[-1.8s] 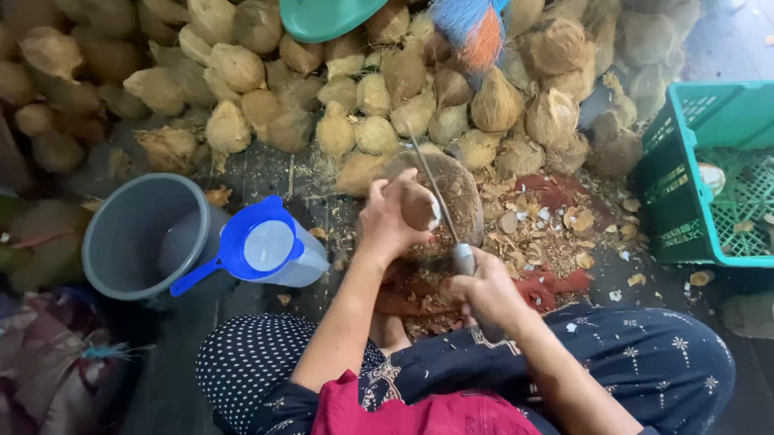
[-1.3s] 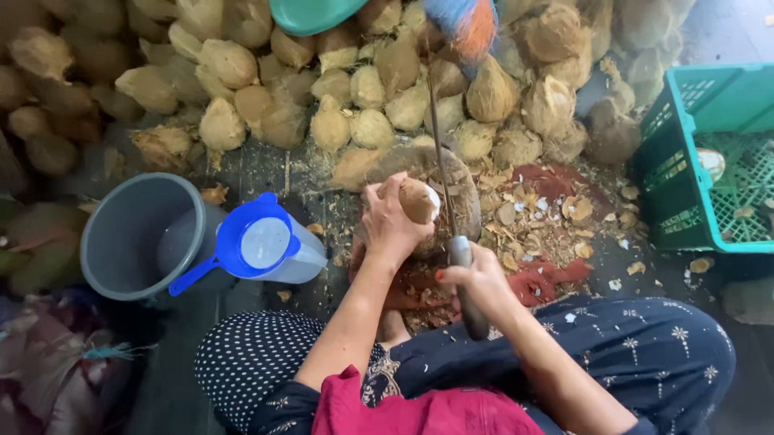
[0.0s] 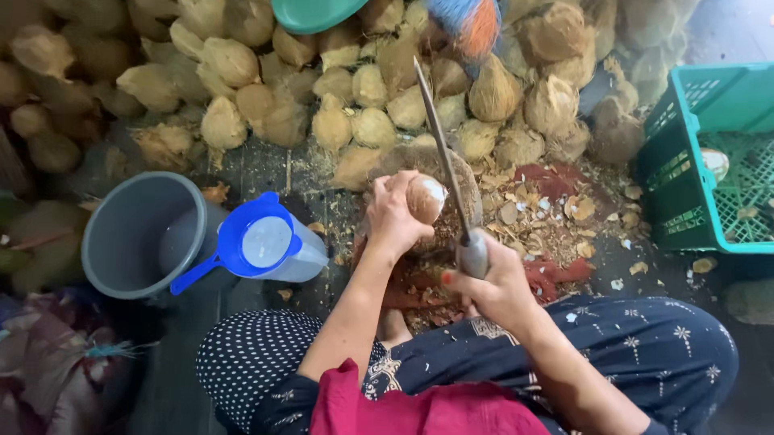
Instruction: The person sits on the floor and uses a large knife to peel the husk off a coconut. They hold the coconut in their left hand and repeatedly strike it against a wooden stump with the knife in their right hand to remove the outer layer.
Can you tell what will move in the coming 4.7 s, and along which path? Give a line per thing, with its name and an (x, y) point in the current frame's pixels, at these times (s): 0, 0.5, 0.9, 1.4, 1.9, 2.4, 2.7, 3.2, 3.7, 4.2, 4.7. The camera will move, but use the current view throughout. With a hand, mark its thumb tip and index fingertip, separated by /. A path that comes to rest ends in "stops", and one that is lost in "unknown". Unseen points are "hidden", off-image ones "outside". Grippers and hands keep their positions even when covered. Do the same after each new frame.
partly shelled brown and white coconut: (422, 199) (406, 193) (416, 195) (418, 196) (404, 195) (413, 194) stops
large knife with gray handle: (453, 187) (449, 201) (450, 199) (456, 196) (448, 212) (433, 200) (466, 182) (447, 211) (451, 220) (455, 198) (463, 180)
left hand: (430, 232)/(417, 179) (428, 215)/(390, 169) (431, 229)/(409, 172) (430, 227)/(410, 172) (427, 223)/(391, 167) (437, 225)/(401, 170) (435, 226)/(399, 169) (442, 225)/(403, 175) (432, 222)/(399, 173) (429, 227)/(413, 171) (419, 226)/(413, 172)
right hand: (439, 281)/(456, 274) (444, 269)/(454, 270) (442, 270)/(447, 259) (441, 269)/(451, 258) (438, 270)/(448, 268) (441, 272)/(445, 259) (446, 272)/(458, 258) (441, 270)/(449, 257) (446, 273)/(450, 266) (450, 266)/(452, 251) (450, 258)/(458, 251)

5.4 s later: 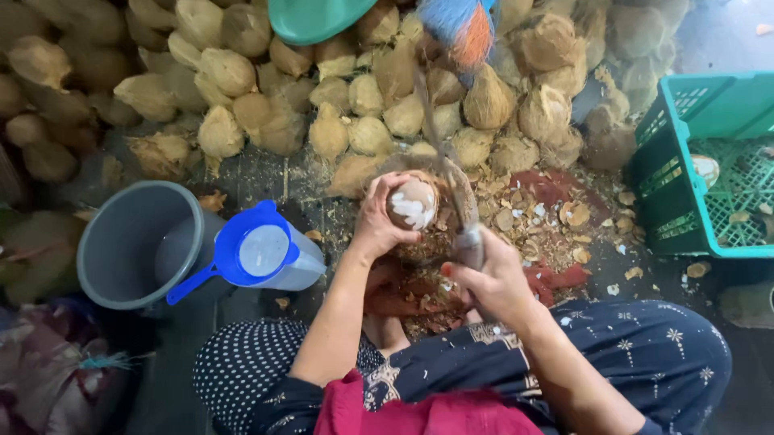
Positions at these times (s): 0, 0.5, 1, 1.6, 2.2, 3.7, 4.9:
large knife with gray handle: (452, 193) (453, 186) (434, 214) (438, 201) (459, 191) (503, 172) (469, 199)
left hand: (420, 236)/(405, 178) (418, 236)/(404, 180) (423, 232)/(396, 179) (422, 232)/(395, 177) (425, 230)/(404, 178) (421, 228)/(387, 179) (425, 231)/(395, 180)
right hand: (444, 266)/(456, 254) (440, 274)/(451, 265) (423, 279)/(434, 272) (432, 269)/(440, 261) (444, 259)/(460, 252) (447, 257)/(453, 265) (438, 261)/(455, 260)

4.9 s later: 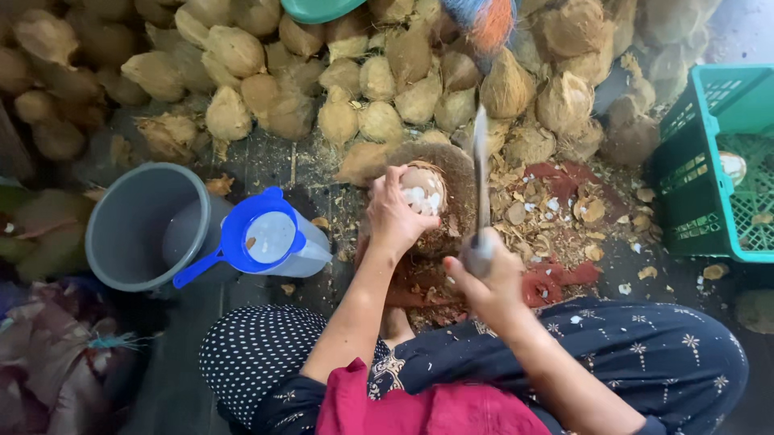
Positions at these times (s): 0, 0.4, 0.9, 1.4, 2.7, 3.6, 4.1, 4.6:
large knife with gray handle: (483, 193) (505, 156) (469, 165) (458, 203) (447, 172) (453, 195) (446, 215) (431, 196)
left hand: (435, 224)/(405, 170) (437, 231)/(400, 174) (434, 232)/(400, 163) (430, 235)/(403, 164) (438, 226)/(417, 162) (419, 228)/(420, 173) (439, 222)/(413, 165) (436, 221)/(409, 168)
right hand: (447, 256)/(464, 255) (451, 259)/(467, 260) (444, 275)/(462, 269) (451, 265)/(458, 261) (451, 270)/(458, 256) (450, 261)/(453, 255) (445, 272)/(455, 255) (437, 266)/(449, 252)

